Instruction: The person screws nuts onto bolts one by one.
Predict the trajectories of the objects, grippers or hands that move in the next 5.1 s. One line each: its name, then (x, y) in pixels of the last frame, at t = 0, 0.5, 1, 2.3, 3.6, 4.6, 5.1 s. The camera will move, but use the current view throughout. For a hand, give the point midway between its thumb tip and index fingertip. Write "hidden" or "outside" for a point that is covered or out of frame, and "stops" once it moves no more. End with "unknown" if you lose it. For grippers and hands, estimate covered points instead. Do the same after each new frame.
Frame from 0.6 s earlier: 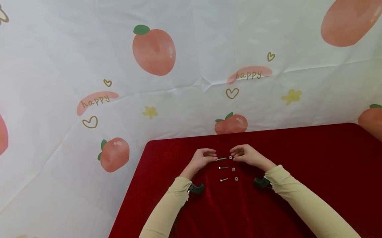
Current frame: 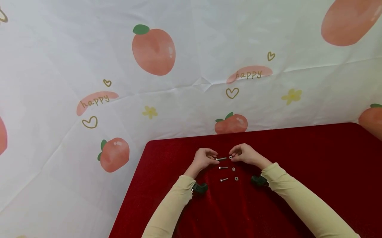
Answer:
large silver bolt: (221, 159) (222, 158) (221, 158) (227, 154) stops
large silver hex nut: (230, 157) (230, 157) (231, 157) (234, 152) stops
left hand: (217, 160) (218, 161) (217, 160) (222, 156) stops
right hand: (230, 158) (229, 159) (229, 158) (233, 153) stops

